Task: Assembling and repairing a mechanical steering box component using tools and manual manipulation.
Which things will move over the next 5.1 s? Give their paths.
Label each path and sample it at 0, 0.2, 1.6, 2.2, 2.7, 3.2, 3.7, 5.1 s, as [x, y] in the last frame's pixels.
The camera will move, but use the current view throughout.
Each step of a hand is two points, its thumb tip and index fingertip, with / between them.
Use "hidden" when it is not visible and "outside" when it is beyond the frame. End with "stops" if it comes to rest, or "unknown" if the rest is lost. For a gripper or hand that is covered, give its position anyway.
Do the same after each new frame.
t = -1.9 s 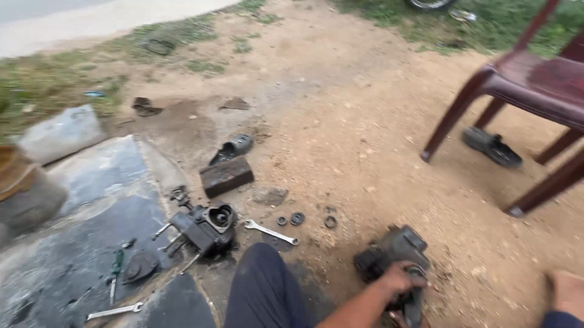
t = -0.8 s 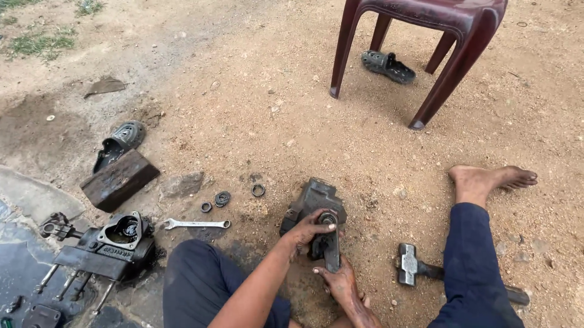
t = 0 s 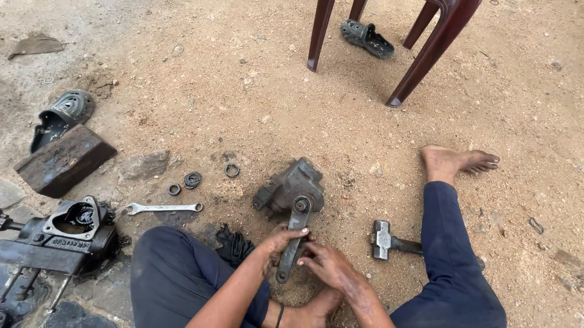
steel pitman arm: [293, 239] [285, 241] [290, 247] [292, 265] [283, 271] [235, 209] [231, 196] [303, 208]
small steering gearbox with splined shaft: [292, 190] [291, 191] [277, 202] [283, 221] [295, 210] stops
short sledge hammer: [401, 244] [401, 244] [332, 212] [326, 221] [328, 232] [365, 217] [396, 204] [382, 173]
left hand: [305, 230]/[307, 230] [297, 230]/[300, 222] [286, 202]/[309, 204] [297, 218]/[317, 227] [290, 217]/[319, 238] [241, 170]/[258, 178] [218, 154]/[238, 167] [267, 183]/[262, 168]
right hand: [304, 263]/[301, 251] [354, 245]/[356, 230] [326, 215]/[323, 217] [318, 214]/[319, 222] [322, 218]/[325, 231] unknown

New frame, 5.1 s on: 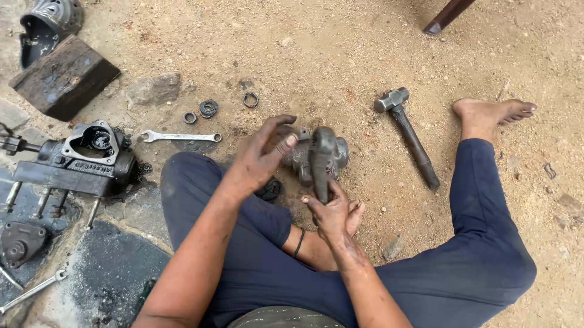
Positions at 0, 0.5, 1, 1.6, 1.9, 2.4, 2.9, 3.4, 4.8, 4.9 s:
steel pitman arm: [321, 165] [420, 192] [363, 200] [360, 193] [350, 193] [345, 186] [341, 204] [329, 194] [338, 185] [335, 184]
black rag: [269, 190] [263, 168] [325, 167] [297, 153] [317, 163] [293, 162] [340, 155] [292, 127] [262, 176] [272, 176]
left hand: [291, 142]/[282, 120] [262, 168]/[257, 163] [337, 181]/[337, 153] [327, 165]/[305, 145] [354, 177]/[325, 142] [323, 175]/[313, 153] [345, 187]/[345, 152] [293, 111]/[290, 96] [244, 180]/[241, 157] [251, 180]/[252, 159]
right hand: [305, 198]/[316, 180] [424, 210]/[390, 187] [393, 227]/[346, 212] [369, 225]/[343, 201] [338, 212]/[354, 180] [342, 216]/[359, 180] [355, 218]/[329, 209] [341, 224]/[323, 220] [343, 216]/[331, 203] [340, 215]/[331, 201]

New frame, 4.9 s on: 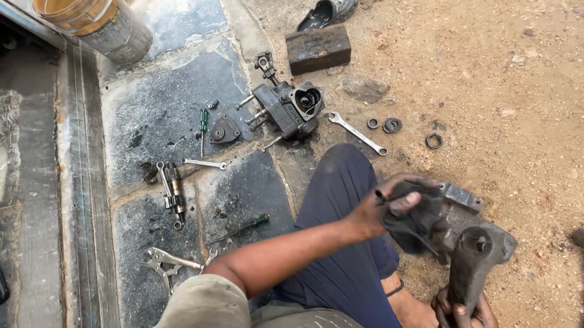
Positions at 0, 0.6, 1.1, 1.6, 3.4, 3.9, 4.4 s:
steel pitman arm: [469, 272] [447, 278] [428, 283] [444, 282] hidden hidden [455, 250]
black rag: [412, 217] [442, 255] [406, 183] [437, 240] hidden hidden [415, 240]
left hand: [419, 200]/[429, 187] [461, 263]/[482, 248] [402, 170]/[420, 170] [463, 262]/[473, 232] [446, 228]/[445, 212] [208, 218]/[204, 205] [303, 216]/[303, 208]

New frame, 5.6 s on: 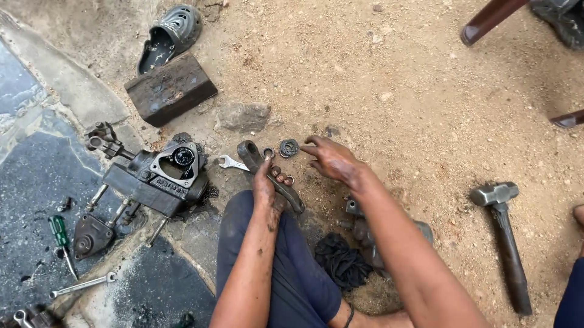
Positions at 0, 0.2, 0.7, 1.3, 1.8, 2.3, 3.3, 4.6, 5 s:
steel pitman arm: [271, 177] [279, 169] [304, 171] [336, 173] [340, 174] [339, 169] [331, 163] [337, 163] [338, 166]
thick dark split washer: [288, 148] [286, 150] [343, 142] [350, 157] [353, 155] [340, 191] [347, 200] [346, 164] [342, 168]
left hand: [268, 158]/[271, 160] [268, 151]/[280, 159] [285, 142]/[322, 148] [322, 143]/[348, 158] [327, 145]/[354, 158] [324, 145]/[348, 151] [313, 137]/[342, 142] [325, 146]/[339, 146] [326, 145]/[337, 142]
right hand: [311, 167]/[301, 150] [292, 158]/[277, 139] [340, 138]/[336, 133] [345, 151]/[335, 144] [343, 153]/[335, 153] [337, 172]/[326, 169] [342, 188]/[328, 179] [340, 141]/[332, 140] [339, 144]/[322, 144]

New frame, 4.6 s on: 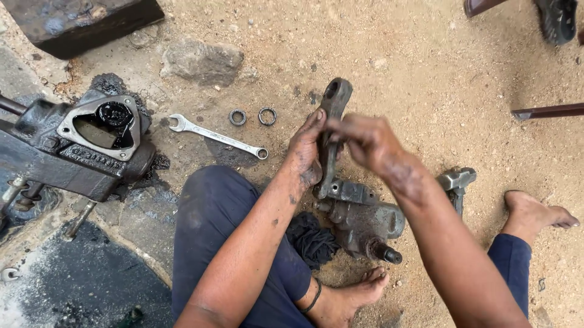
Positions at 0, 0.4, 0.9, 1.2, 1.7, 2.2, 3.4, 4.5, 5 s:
thick dark split washer: [336, 137] [333, 140] [339, 147] [332, 186] [353, 151] [334, 210] [353, 130] [365, 107] [361, 100]
left hand: [322, 113]/[335, 114] [324, 113]/[332, 108] [318, 106]/[333, 113] [314, 106]/[329, 109] [313, 108]/[331, 117] [314, 106]/[330, 108] [330, 113]/[350, 121] stops
right hand: [346, 113]/[339, 110] [344, 116]/[328, 114] [343, 132]/[328, 127] [342, 164]/[343, 169] [353, 153]/[348, 149] [344, 197]/[333, 191] [354, 126]/[345, 115] [369, 101]/[360, 95] [364, 96]/[367, 91]

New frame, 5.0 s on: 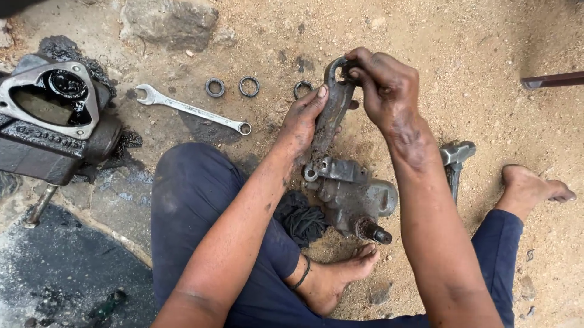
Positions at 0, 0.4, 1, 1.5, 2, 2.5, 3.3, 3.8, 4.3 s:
steel pitman arm: [328, 119] [325, 125] [325, 119] [325, 115] [324, 118] [323, 113] [312, 106] [312, 101] [306, 97]
thick dark split washer: [352, 71] [341, 118] [348, 82] [371, 90] [341, 89] [341, 74] [315, 128] [324, 90] [324, 111]
left hand: [322, 88]/[342, 95] [316, 92]/[334, 99] [314, 83]/[337, 94] [310, 80]/[336, 91] [311, 82]/[335, 90] [313, 81]/[335, 85] [290, 75]/[318, 80] [286, 71]/[316, 77] [281, 68]/[309, 73]
right hand: [357, 66]/[358, 60] [345, 107]/[341, 99] [343, 79]/[337, 69] [365, 91]/[368, 87] [344, 86]/[331, 77] [342, 71]/[335, 59] [331, 109]/[306, 112] [329, 97]/[307, 97] [325, 117]/[306, 115]

